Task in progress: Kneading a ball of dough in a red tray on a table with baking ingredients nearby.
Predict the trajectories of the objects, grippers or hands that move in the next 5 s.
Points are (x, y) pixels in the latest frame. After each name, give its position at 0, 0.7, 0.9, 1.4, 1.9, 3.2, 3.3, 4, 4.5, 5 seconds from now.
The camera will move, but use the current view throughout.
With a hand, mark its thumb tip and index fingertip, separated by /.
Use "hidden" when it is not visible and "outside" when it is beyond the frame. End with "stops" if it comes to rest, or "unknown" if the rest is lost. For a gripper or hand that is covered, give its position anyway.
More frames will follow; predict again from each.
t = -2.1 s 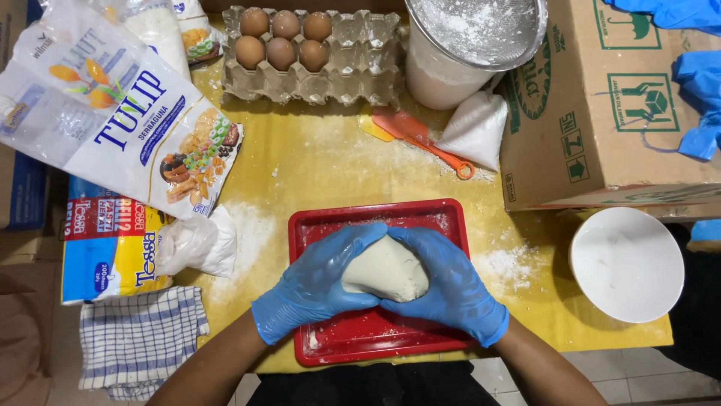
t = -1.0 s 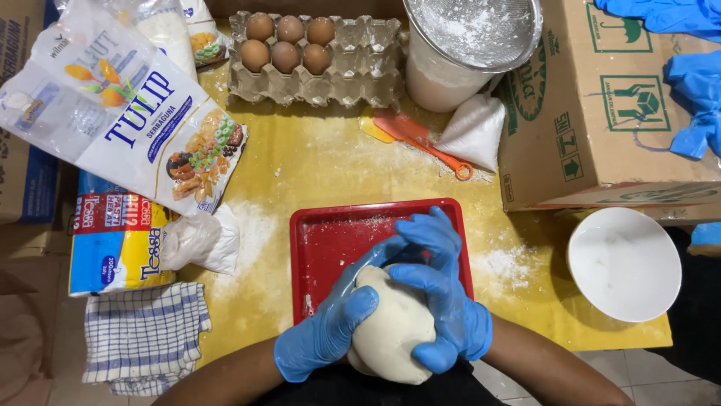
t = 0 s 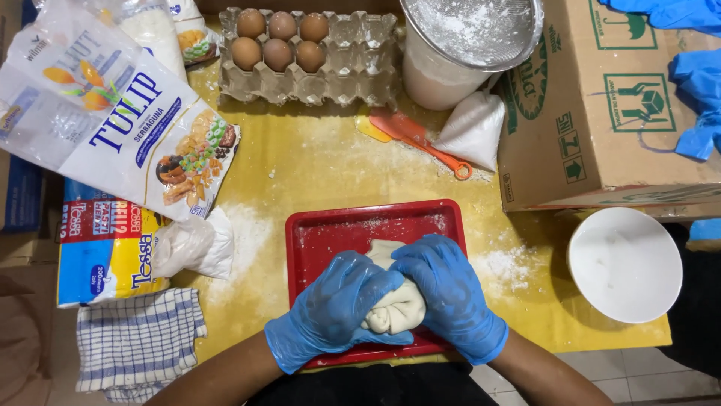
ball of white dough: (392, 293) (382, 288) (378, 284) (379, 286) (374, 295) (382, 281) stops
left hand: (415, 339)/(394, 282) (390, 301)/(367, 288) (378, 313)/(363, 253) (382, 298)/(363, 236) (380, 283)/(372, 250) (386, 295)/(384, 265) (384, 294)/(377, 261) (367, 303)/(352, 237) (377, 301)/(374, 229) (360, 287)/(348, 233)
right hand: (388, 283)/(395, 266) (378, 323)/(395, 280) (379, 330)/(393, 244) (372, 318)/(380, 261) (375, 302)/(381, 277) (403, 277)/(394, 265) (402, 279)/(396, 256) (396, 329)/(413, 247) (383, 335)/(397, 235) (391, 320)/(408, 240)

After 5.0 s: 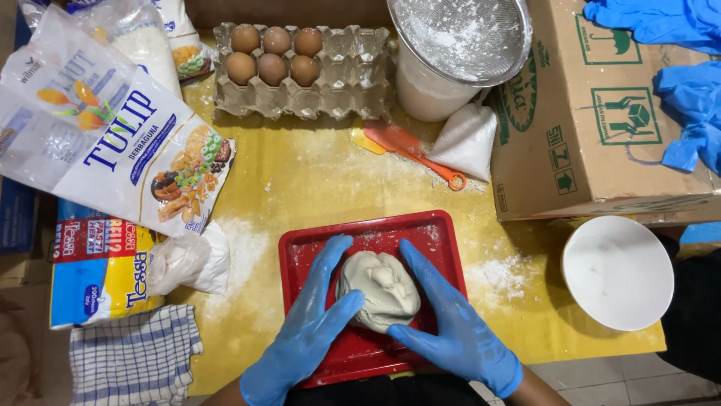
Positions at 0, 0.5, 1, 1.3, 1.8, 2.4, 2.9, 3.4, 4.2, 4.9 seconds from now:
ball of white dough: (379, 290) (379, 290) (367, 296) (357, 308) (383, 350) (377, 305) (381, 311) (376, 311) (375, 311) (373, 305)
left hand: (358, 297)/(346, 243) (365, 321)/(350, 254) (376, 341)/(349, 253) (373, 324)/(346, 255) (380, 371)/(386, 281) (388, 347)/(374, 273) (374, 332)/(375, 286) (357, 319)/(365, 309) (379, 354)/(364, 269) (376, 298)/(361, 286)
right hand: (390, 330)/(405, 248) (401, 343)/(399, 262) (414, 364)/(388, 282) (422, 364)/(400, 302) (380, 387)/(381, 291) (375, 339)/(389, 271) (381, 323)/(387, 286) (394, 317)/(395, 305) (376, 359)/(386, 271) (382, 307)/(381, 278)

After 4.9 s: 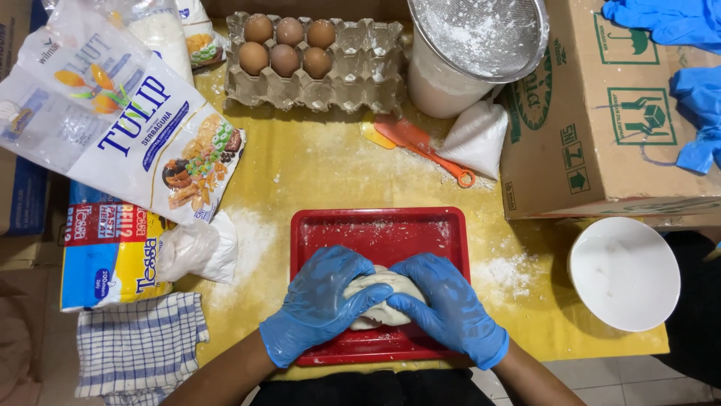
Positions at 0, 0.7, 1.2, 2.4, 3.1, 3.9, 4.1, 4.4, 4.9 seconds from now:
ball of white dough: (382, 298) (383, 291) (388, 284) (416, 377) (398, 305) (386, 296) (383, 298) stops
left hand: (385, 290)/(369, 279) (407, 335)/(379, 247) (406, 312)/(382, 254) (380, 405)/(417, 331) (389, 354)/(387, 265) (372, 311)/(377, 284) (369, 311)/(375, 292) (363, 316)/(364, 299) (370, 345)/(365, 285)
right hand: (392, 299)/(389, 271) (375, 316)/(383, 253) (384, 314)/(391, 260) (450, 311)/(400, 250) (401, 336)/(412, 269) (390, 319)/(395, 281) (392, 318)/(392, 288) (394, 320)/(394, 289) (386, 339)/(403, 272)

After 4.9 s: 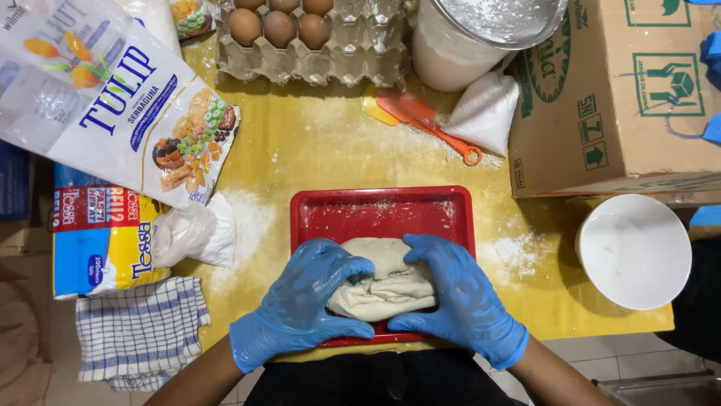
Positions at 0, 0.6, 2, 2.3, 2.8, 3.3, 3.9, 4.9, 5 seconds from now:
ball of white dough: (383, 280) (387, 268) (388, 263) (398, 290) (414, 352) (417, 351) (393, 292) (383, 284) (385, 283)
left hand: (375, 330)/(368, 270) (389, 274)/(379, 234) (408, 284)/(382, 237) (392, 284)/(388, 270) (368, 338)/(412, 281) (416, 374)/(436, 295) (377, 342)/(366, 247) (370, 288)/(377, 275) (371, 289)/(376, 275)
right hand: (390, 324)/(407, 256) (382, 288)/(391, 245) (372, 291)/(387, 237) (396, 323)/(398, 266) (488, 295)/(411, 232) (456, 268)/(433, 263) (403, 324)/(406, 257) (392, 309)/(396, 273) (392, 308)/(396, 274)

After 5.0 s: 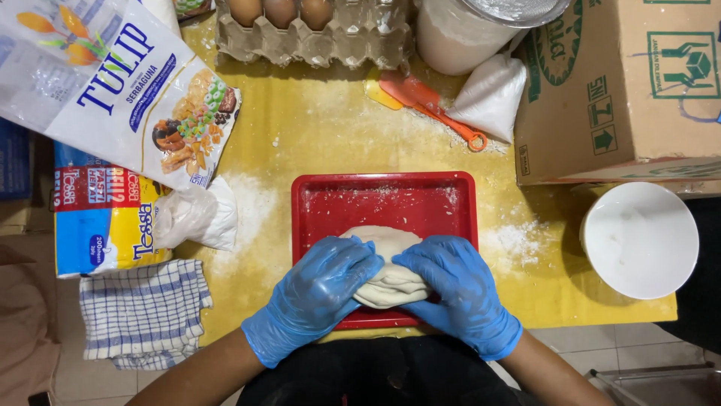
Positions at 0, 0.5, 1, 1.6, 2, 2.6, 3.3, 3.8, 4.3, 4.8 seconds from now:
ball of white dough: (386, 267) (387, 254) (386, 244) (388, 235) (391, 241) (401, 312) (414, 323) (384, 259) stops
left hand: (373, 274)/(377, 259) (378, 278)/(375, 242) (382, 255)/(376, 211) (395, 274)/(383, 193) (388, 285)/(384, 203) (371, 280)/(403, 208) (397, 235)/(388, 172) (381, 303)/(381, 191) (387, 291)/(380, 227) (369, 266)/(381, 240)
right hand: (394, 293)/(398, 259) (399, 268)/(407, 224) (407, 266)/(396, 249) (377, 257)/(389, 193) (391, 279)/(398, 207) (424, 243)/(401, 272) (434, 226)/(394, 261) (393, 273)/(406, 236) (389, 275)/(395, 230) (395, 268)/(406, 249)

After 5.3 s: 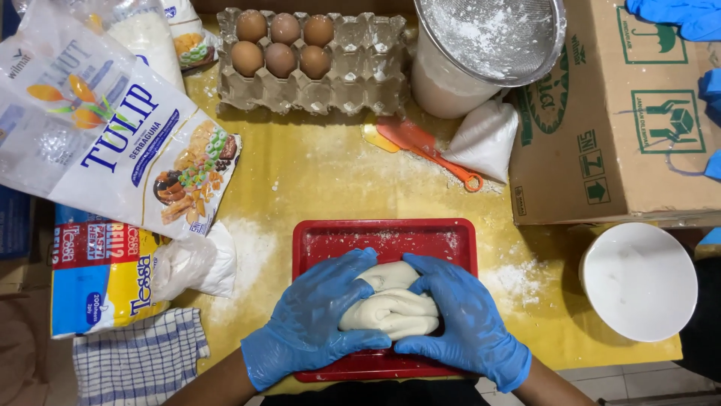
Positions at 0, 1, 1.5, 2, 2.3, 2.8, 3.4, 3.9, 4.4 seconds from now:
ball of white dough: (390, 301) (382, 299) (390, 290) (395, 329) (398, 373) (396, 366) (389, 325) (392, 297) (392, 301)
left hand: (385, 340)/(372, 283) (403, 317)/(382, 261) (385, 299)/(375, 249) (375, 384)/(384, 290) (351, 344)/(398, 252) (381, 339)/(416, 302) (416, 375)/(385, 305) (392, 355)/(387, 288) (392, 333)/(386, 294)
right hand: (395, 350)/(410, 276) (403, 311)/(397, 270) (388, 318)/(402, 250) (412, 373)/(402, 296) (463, 392)/(400, 293) (434, 335)/(426, 238) (392, 351)/(400, 291) (407, 339)/(411, 287) (402, 329)/(404, 294)

